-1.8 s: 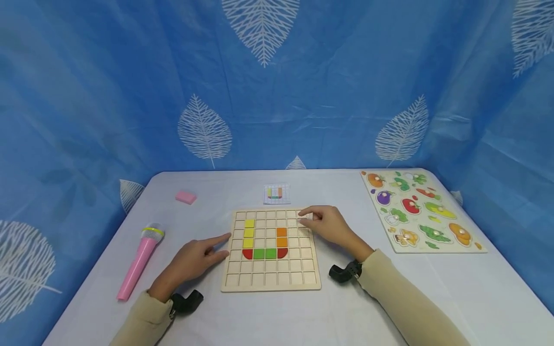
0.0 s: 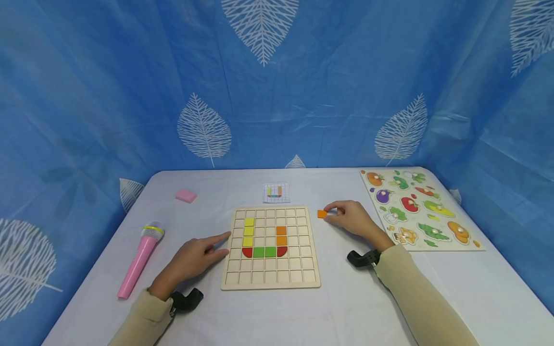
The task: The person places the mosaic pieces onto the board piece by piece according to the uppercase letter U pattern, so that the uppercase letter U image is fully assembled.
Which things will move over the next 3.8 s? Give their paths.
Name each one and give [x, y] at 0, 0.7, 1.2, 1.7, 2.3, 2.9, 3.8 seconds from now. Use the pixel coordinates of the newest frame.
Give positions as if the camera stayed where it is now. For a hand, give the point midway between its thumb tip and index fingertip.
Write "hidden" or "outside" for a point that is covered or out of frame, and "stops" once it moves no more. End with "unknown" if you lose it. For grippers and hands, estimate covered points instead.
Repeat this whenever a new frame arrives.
orange square mosaic tile: [321, 213] [321, 213] [321, 213] [321, 212] [321, 212] [311, 212] [282, 218]
right hand: [327, 215] [327, 215] [327, 215] [326, 214] [326, 214] [317, 214] [284, 220]

